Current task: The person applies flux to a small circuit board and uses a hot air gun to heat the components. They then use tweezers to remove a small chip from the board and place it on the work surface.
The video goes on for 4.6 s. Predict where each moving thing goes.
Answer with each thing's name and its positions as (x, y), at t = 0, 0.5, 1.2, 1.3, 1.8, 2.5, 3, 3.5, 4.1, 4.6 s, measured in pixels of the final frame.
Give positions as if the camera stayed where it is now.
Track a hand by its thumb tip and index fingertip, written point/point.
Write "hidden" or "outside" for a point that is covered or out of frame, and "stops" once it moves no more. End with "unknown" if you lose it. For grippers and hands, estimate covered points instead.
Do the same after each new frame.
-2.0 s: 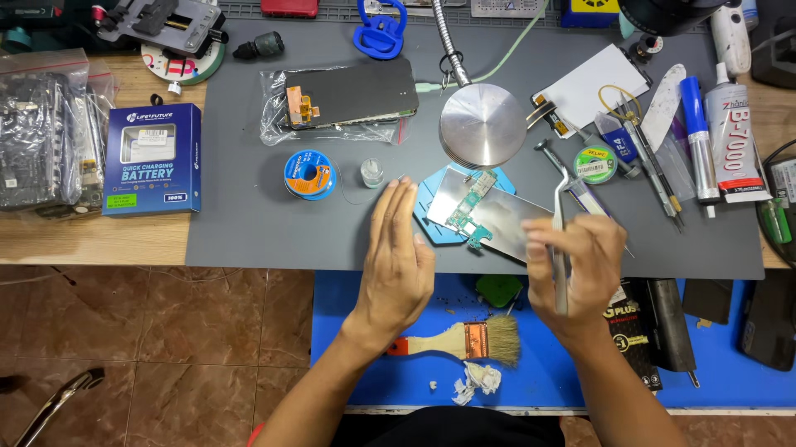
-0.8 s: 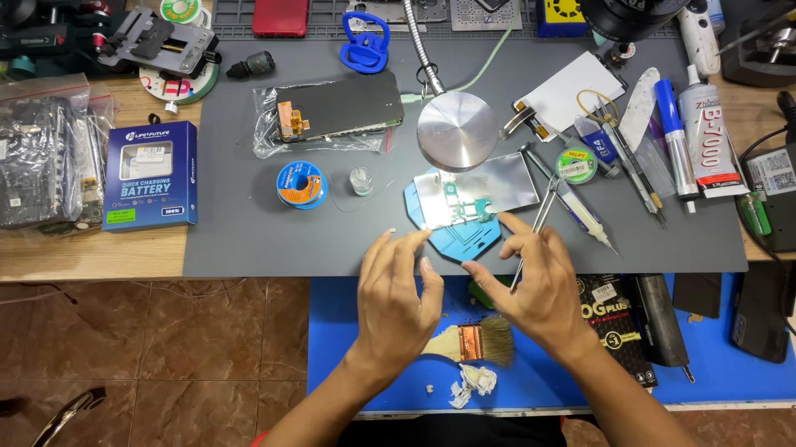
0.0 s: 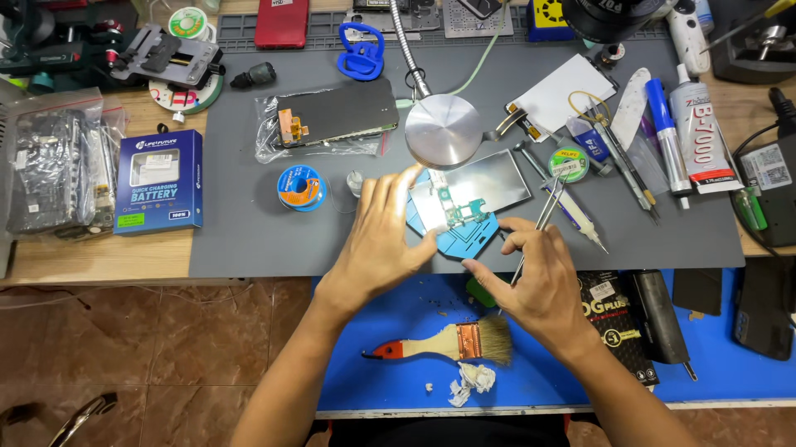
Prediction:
small green circuit board: (456, 207) (457, 216) (442, 213) stops
rectangular shiny metal plate: (471, 192) (463, 196) (429, 199) stops
light blue octagonal pad: (451, 217) (453, 219) (419, 222) stops
curved metal tweezers: (537, 230) (536, 230) (507, 225) (506, 226) (507, 219) (497, 262) (427, 286) (377, 237) (380, 226) (385, 228)
flux syringe with black plunger: (562, 199) (562, 199) (562, 199) (562, 199) (562, 199) (562, 199) (562, 199) (554, 178) (538, 185) (524, 191)
left hand: (431, 236)/(419, 166) (444, 248)/(415, 191) (408, 238)/(408, 221) (403, 237)/(407, 224) (401, 237)/(405, 223) (449, 291)/(444, 274) (418, 277)/(434, 263) (395, 237)/(399, 221) (396, 230)/(394, 218) (398, 230)/(396, 217)
right hand: (472, 259)/(511, 256) (467, 258)/(507, 251) (459, 256)/(490, 247) (458, 257)/(489, 248) (459, 247)/(487, 246) (501, 330)/(477, 255) (461, 337)/(479, 228) (555, 203)/(562, 178) (622, 156)/(547, 205) (586, 162)/(531, 203)

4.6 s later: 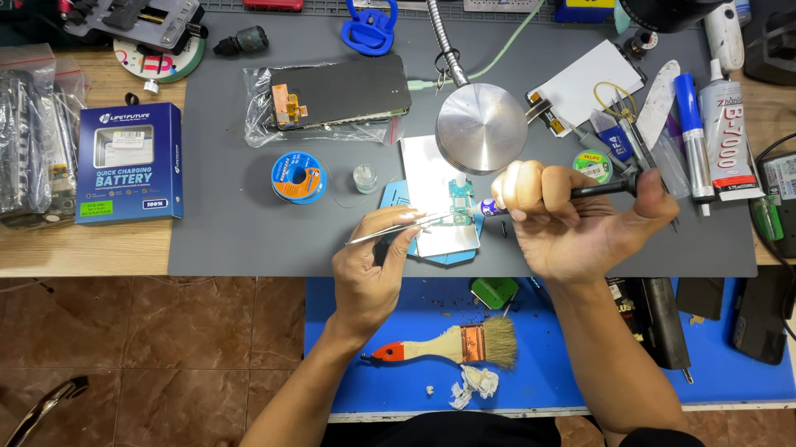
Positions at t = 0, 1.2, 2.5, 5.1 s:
flux syringe with black plunger: (560, 196) (563, 194) (568, 194) (525, 350)

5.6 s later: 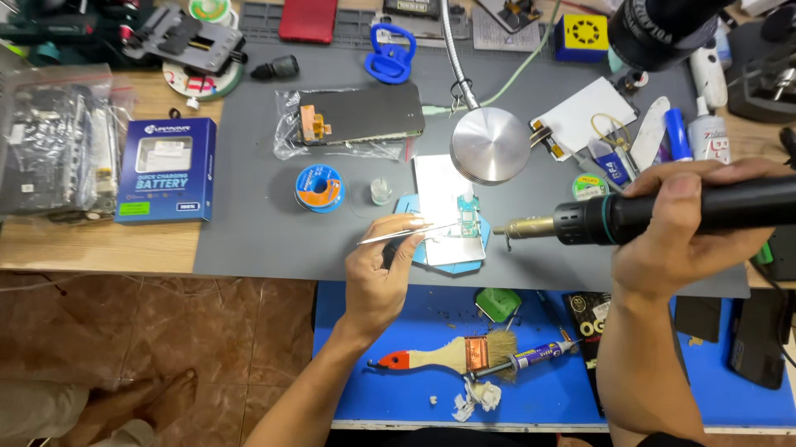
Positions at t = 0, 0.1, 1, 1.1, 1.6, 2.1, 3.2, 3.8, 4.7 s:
black and teal hot air gun: (653, 216) (647, 210) (629, 194) stops
right hand: (684, 178)/(715, 176) (683, 175)/(711, 176) (621, 164)/(649, 167) (619, 164)/(650, 165) (624, 162)/(653, 164) (623, 163)/(650, 162) (618, 165)/(647, 165) stops

